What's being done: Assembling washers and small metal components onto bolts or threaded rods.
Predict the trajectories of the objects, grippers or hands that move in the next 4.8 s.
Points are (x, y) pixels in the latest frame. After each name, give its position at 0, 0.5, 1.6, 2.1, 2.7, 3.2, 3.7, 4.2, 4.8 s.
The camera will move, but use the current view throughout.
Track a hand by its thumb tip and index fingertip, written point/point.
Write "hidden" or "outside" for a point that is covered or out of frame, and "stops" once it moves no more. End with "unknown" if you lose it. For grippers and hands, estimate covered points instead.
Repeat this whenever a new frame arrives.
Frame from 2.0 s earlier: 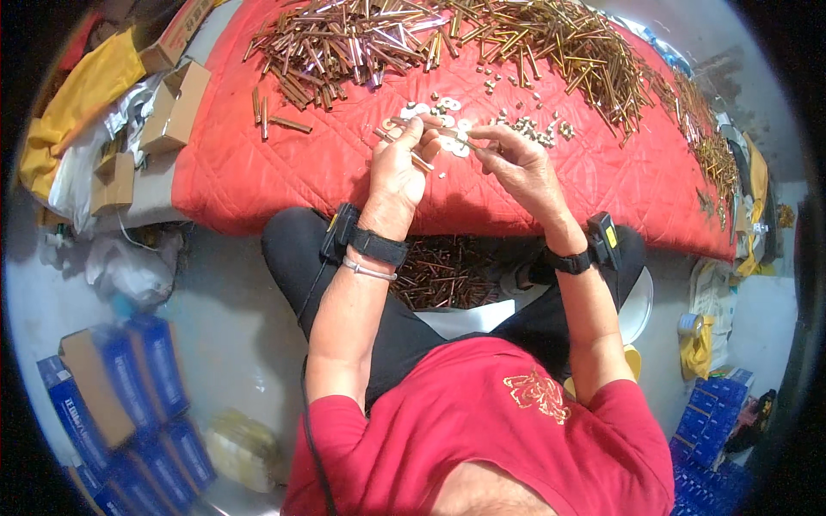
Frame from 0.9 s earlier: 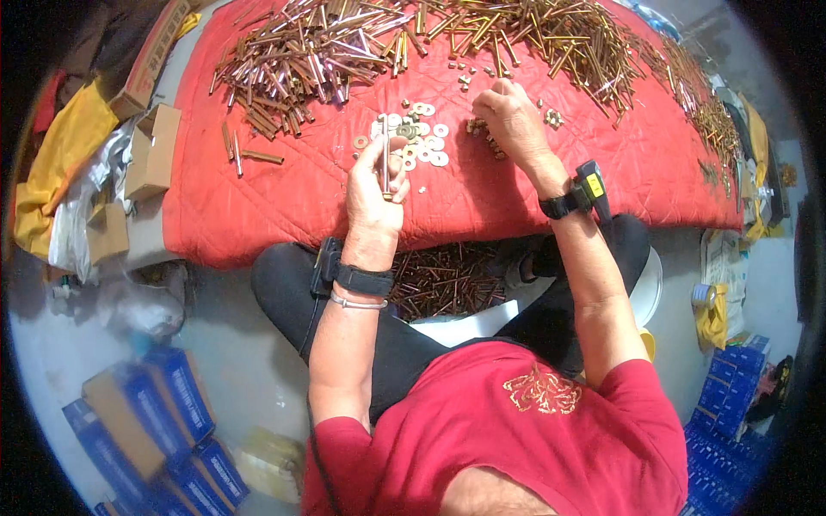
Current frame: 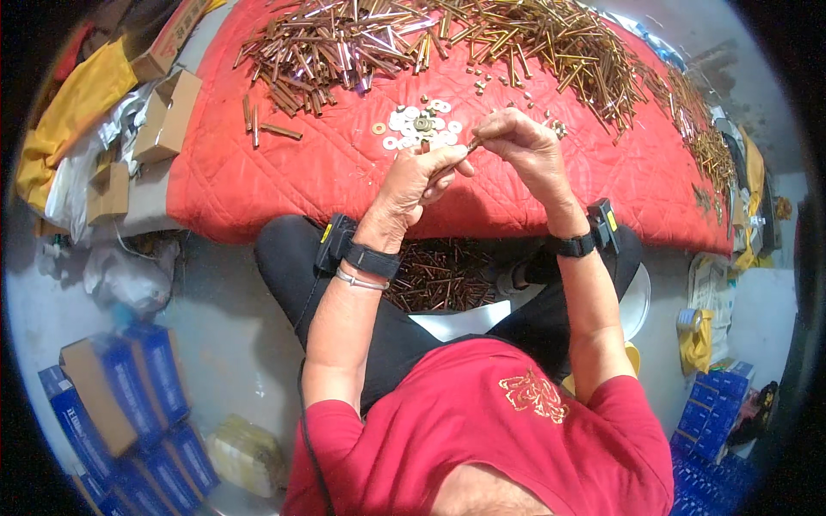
copper sleeve tube: (457, 159) (476, 164) (477, 158) (479, 156) (474, 159) (477, 160) (470, 160) hidden hidden
copper sleeve tube: (425, 148) (438, 156) (435, 152) (435, 153) (433, 152) (437, 153) (432, 155) (432, 161) (450, 184)
brass bolt: (471, 147) (485, 161) (486, 153) (489, 151) (483, 154) (483, 156) (478, 157) hidden hidden
left hand: (457, 150)/(462, 162) (474, 165)/(471, 182) (469, 159)/(468, 178) (468, 159)/(467, 178) (466, 158)/(469, 165) (471, 160)/(469, 174) (466, 158)/(466, 176) (452, 165)/(449, 158) (442, 176)/(462, 157)
right hand: (486, 140)/(484, 132) (493, 147)/(497, 157) (489, 135)/(478, 111) (487, 143)/(485, 115) (484, 141)/(489, 106) (484, 144)/(479, 115) (480, 144)/(469, 121) (513, 80)/(515, 75) (518, 93)/(516, 89)

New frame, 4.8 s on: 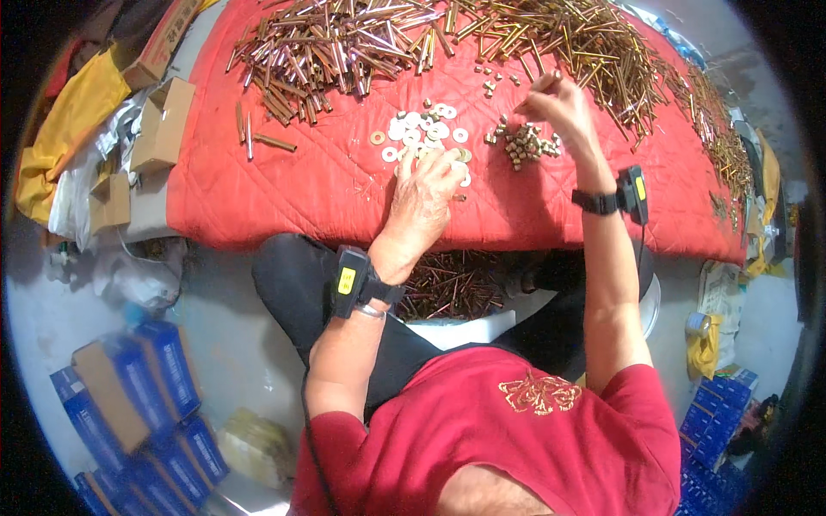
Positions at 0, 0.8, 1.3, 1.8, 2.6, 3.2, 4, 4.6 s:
copper sleeve tube: (454, 197) (405, 156) (405, 142) (415, 140) (448, 170) (438, 162) (490, 181) (497, 190)
brass bolt: (536, 93) (485, 188) (482, 182) (471, 186) (463, 187) (450, 143) (503, 173) (507, 185)
left hand: (446, 188)/(468, 168) (399, 135)/(409, 129) (399, 132)/(400, 127) (401, 135)/(408, 127) (439, 161)/(445, 150) (432, 150)/(446, 150) (479, 183)/(482, 192) (485, 191)/(489, 199)
right hand: (532, 95)/(530, 91) (492, 190)/(485, 181) (483, 182)/(483, 178) (486, 186)/(481, 178) (465, 140)/(441, 135) (482, 113)/(481, 105) (523, 168)/(512, 159) (513, 178)/(502, 147)

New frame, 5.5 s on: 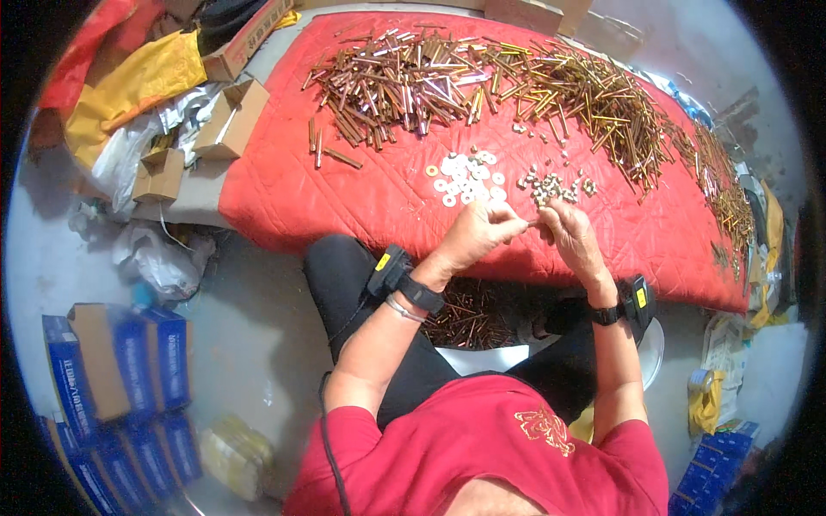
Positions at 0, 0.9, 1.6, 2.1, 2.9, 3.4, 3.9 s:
copper sleeve tube: (530, 223) (519, 210) (512, 218) (502, 212) (519, 275) hidden hidden
brass bolt: (537, 221) (526, 208) (519, 216) hidden hidden hidden hidden
left hand: (525, 224)/(521, 234) (510, 210)/(509, 218) (504, 216)/(506, 224) (497, 212)/(498, 221) (512, 283)/(519, 274) (527, 152)/(525, 138) (549, 186)/(542, 158)
right hand: (543, 213)/(541, 220) (529, 202)/(528, 180) (521, 203)/(523, 177) (515, 209)/(514, 187) (516, 257)/(509, 268) (575, 165)/(573, 159) (559, 120)/(560, 113)

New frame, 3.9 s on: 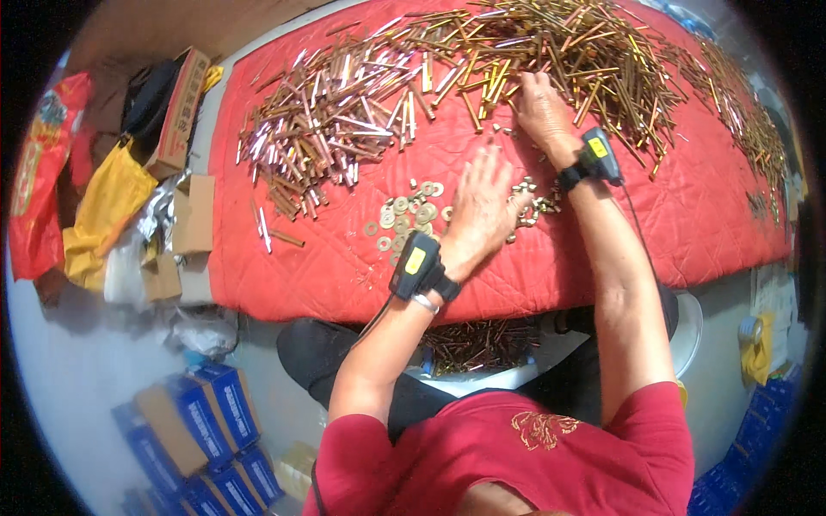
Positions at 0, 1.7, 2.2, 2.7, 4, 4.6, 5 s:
brass bolt: hidden (398, 236) (418, 244) (474, 302) (443, 248) (461, 275) (461, 288)
left hand: (525, 198)/(509, 162) (358, 224)/(377, 213) (411, 254)/(427, 240) (456, 298)/(465, 288) (429, 258)/(439, 255) (444, 273)/(464, 286) (451, 283)/(462, 304)
right hand: (527, 94)/(527, 83) (459, 224)/(458, 220) (486, 248)/(476, 233) (494, 304)/(481, 295) (476, 226)/(474, 216) (482, 267)/(477, 263) (485, 277)/(479, 272)

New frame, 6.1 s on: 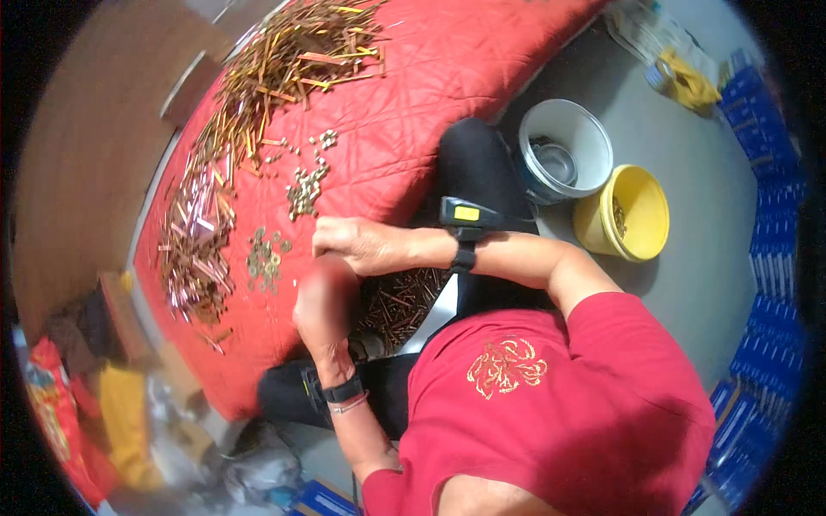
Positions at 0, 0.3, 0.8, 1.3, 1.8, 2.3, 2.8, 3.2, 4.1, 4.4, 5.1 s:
brass bolt: (332, 281) (344, 283) hidden hidden hidden hidden (377, 307) (378, 326) (366, 325) (364, 330) hidden
left hand: (319, 280)/(329, 283) (328, 280)/(338, 289) (348, 296)/(360, 297) (357, 287)/(368, 288) (328, 275)/(341, 271) (353, 301)/(362, 300) (359, 306)/(371, 313) (375, 332)/(387, 341) (373, 331)/(371, 324) (320, 319)/(315, 309) (266, 224)/(267, 219)
right hand: (323, 260)/(324, 256) (337, 264)/(321, 259) (369, 290)/(349, 277) (384, 277)/(380, 263) (390, 264)/(382, 237) (383, 294)/(369, 266) (378, 291)/(370, 273) (384, 323)/(361, 322) (369, 316)/(354, 317) (363, 292)/(347, 289) (471, 197)/(474, 170)

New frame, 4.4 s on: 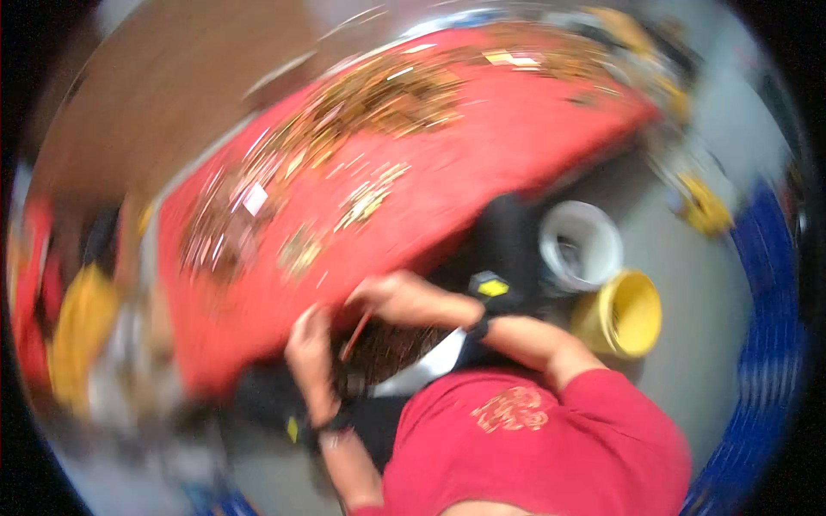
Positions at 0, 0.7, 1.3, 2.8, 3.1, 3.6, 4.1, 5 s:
heap of brass bolts: (381, 101) (381, 101) (381, 101) (381, 101) (381, 101) (374, 112) (385, 127) (362, 126)
left hand: (320, 314)/(318, 306) (304, 222)/(305, 220) (310, 224)/(309, 221) (197, 257)/(189, 265) (209, 223)/(190, 227) (319, 85)/(306, 82) (349, 83)/(341, 86) (343, 136)/(334, 121)
right hand: (367, 302)/(354, 296) (479, 248)/(486, 229) (556, 163)/(573, 146) (590, 97)/(596, 82) (516, 87)/(524, 72) (389, 57)/(398, 56) (381, 68)/(379, 71) (387, 124)/(384, 113)

